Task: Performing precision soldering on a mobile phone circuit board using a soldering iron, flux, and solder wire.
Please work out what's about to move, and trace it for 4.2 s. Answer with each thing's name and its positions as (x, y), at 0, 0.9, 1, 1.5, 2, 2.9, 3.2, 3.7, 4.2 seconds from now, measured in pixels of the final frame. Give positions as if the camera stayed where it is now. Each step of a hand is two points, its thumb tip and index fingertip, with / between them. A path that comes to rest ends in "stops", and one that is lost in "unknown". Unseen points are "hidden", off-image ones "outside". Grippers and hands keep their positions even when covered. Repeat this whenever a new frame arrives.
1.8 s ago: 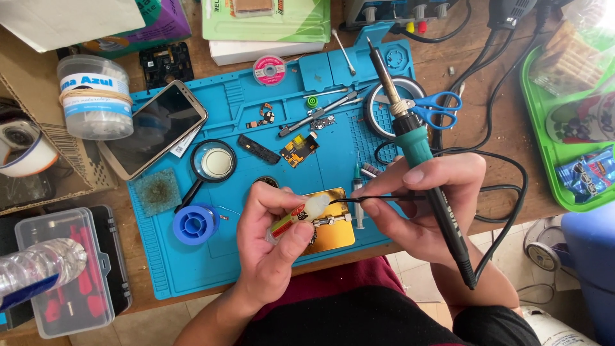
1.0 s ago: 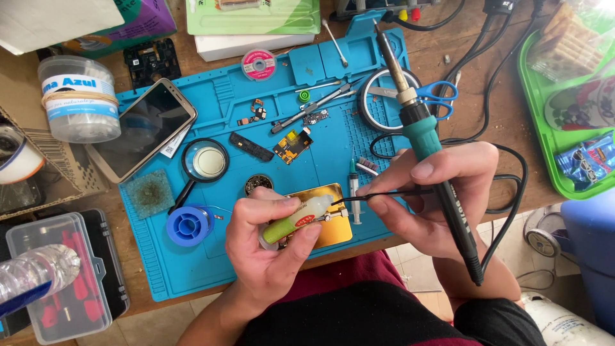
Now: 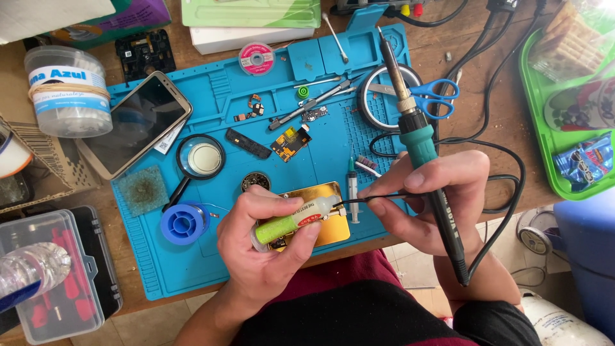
soldering iron with green grip: (423, 152) (365, 172) (359, 173) (358, 173) (364, 169) (360, 173) (356, 176) (360, 178) (362, 177)
flux tube with green and red label: (294, 219) (148, 239) (134, 241) (89, 234) (70, 228) (99, 226) (122, 236) stops
black curved tweezers: (381, 196) (332, 197) (326, 198) (322, 196) (325, 189) (323, 199) (323, 201) stops
left hand: (315, 223)/(295, 204) (133, 249)/(162, 227) (113, 255)/(148, 227) (86, 241)/(106, 234) (82, 229)/(107, 240) (102, 223)/(115, 232) (114, 227)/(118, 247) (115, 221)/(119, 246) (115, 223)/(122, 242)
right hand: (376, 206)/(423, 181) (335, 206)/(351, 194) (336, 202)/(347, 194) (331, 200)/(347, 201) (338, 196)/(347, 189) (334, 204)/(342, 191) (330, 205)/(342, 194) (336, 212)/(338, 199) (343, 218)/(337, 196)

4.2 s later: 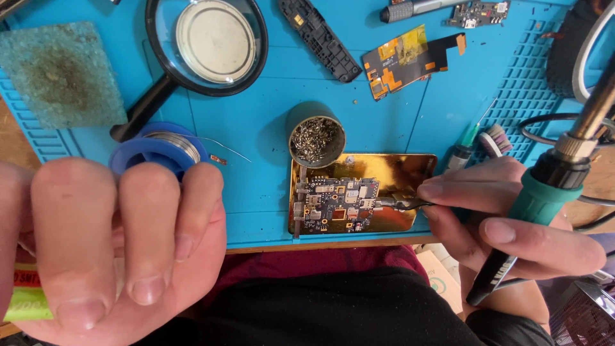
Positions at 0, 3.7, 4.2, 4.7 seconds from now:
soldering iron with green grip: (538, 200) (478, 232) stops
flux tube with green and red label: (23, 296) hidden hidden (50, 279)
black curved tweezers: (421, 203) (401, 217) stops
right hand: (439, 224)/(488, 226) (409, 226)/(449, 249) (410, 227)/(457, 250) (413, 229)/(449, 247)

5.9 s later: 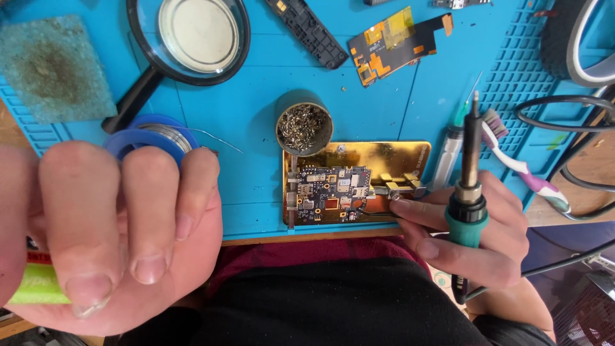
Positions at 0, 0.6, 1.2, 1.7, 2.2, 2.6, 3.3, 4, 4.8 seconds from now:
soldering iron with green grip: (465, 231) (469, 231) (470, 233) (466, 231) (466, 231) (479, 234) (581, 285) (521, 292) (485, 292)
flux tube with green and red label: (31, 281) (28, 293) (18, 295) outside (43, 292) (44, 291) outside (50, 304) hidden
black curved tweezers: (394, 215) (397, 215) (399, 217) (400, 217) (401, 216) (403, 214) (432, 168) stops
left hand: outside/(23, 290) outside/(7, 302) outside/(9, 302) outside/(13, 303) outside/(24, 300) outside/(20, 303) outside (18, 286)/(52, 297) unknown
right hand: (405, 220)/(425, 240) (409, 222)/(416, 234) (408, 219)/(416, 234) (409, 223)/(416, 233) (408, 219)/(417, 234) (416, 219)/(443, 245) (596, 315)/(523, 259) (468, 259)/(544, 291) (517, 344)/(506, 289)

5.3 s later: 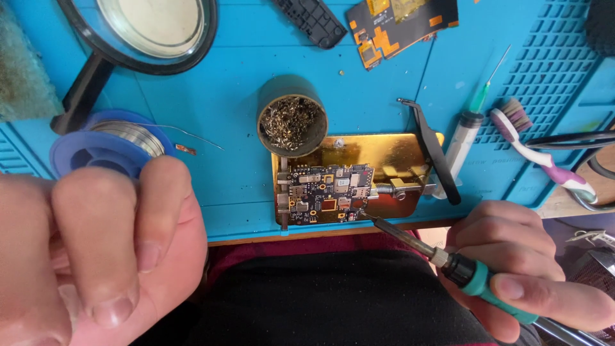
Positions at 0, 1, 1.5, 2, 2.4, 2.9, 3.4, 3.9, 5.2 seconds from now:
soldering iron with green grip: (480, 282) (480, 277) (471, 276) (468, 279) (472, 278) (473, 283) (475, 281) (481, 278) (501, 310)
flux tube with green and red label: hidden outside outside outside outside outside hidden hidden (512, 105)
right hand: (508, 338)/(518, 283) (504, 333)/(524, 279) (490, 330)/(517, 281) (485, 335)/(511, 283) (489, 332)/(514, 283) (489, 335)/(515, 287) (483, 320)/(511, 282) (498, 325)/(524, 279) (484, 326)/(486, 290)

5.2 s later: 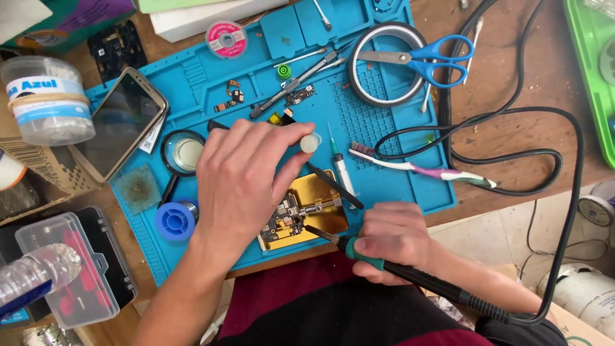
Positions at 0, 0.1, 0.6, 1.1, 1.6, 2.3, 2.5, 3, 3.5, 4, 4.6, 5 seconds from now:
soldering iron with green grip: (370, 255) (369, 255) (365, 253) (356, 255) (361, 255) (357, 250) (358, 251) (357, 252) (360, 254) (357, 252) stops
black curved tweezers: (333, 183) (333, 183) (333, 183) (340, 188) (257, 230) (158, 259) (218, 259) (255, 243) (254, 217) (257, 219) stops
left hand: (311, 151)/(305, 127) (311, 147)/(302, 126) (295, 164)/(289, 176) (301, 159)/(301, 175) (214, 211)/(221, 213) (155, 260)/(164, 248) (217, 249)/(213, 257) (238, 230)/(251, 223) (242, 191)/(258, 202) (253, 199)/(260, 202) (254, 200)/(261, 202) (260, 204)/(260, 203)

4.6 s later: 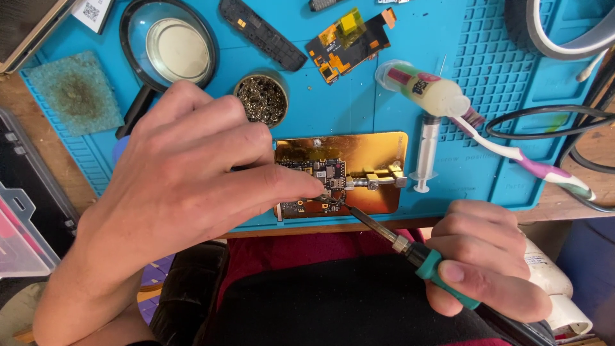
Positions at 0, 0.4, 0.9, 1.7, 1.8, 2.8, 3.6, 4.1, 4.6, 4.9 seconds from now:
black curved tweezers: (288, 183) (288, 184) (291, 188) (289, 186) (287, 183) (280, 178) (291, 192) (293, 193) (292, 194) (291, 198)
left hand: (304, 169)/(313, 174) (312, 178)/(313, 176) (312, 185)/(303, 180) (301, 176)/(306, 178) (301, 170)/(304, 176) (285, 146)/(293, 162) (308, 170)/(293, 180) (295, 163)/(310, 177) (300, 167)/(300, 179) (302, 165)/(297, 181)
right hand: (445, 311)/(468, 271) (442, 311)/(465, 270) (441, 311)/(464, 270) (436, 311)/(459, 266) (437, 309)/(462, 268) (441, 309)/(467, 270) (437, 310)/(459, 267) (437, 310)/(461, 267) (437, 310)/(459, 268) (435, 310)/(455, 266)

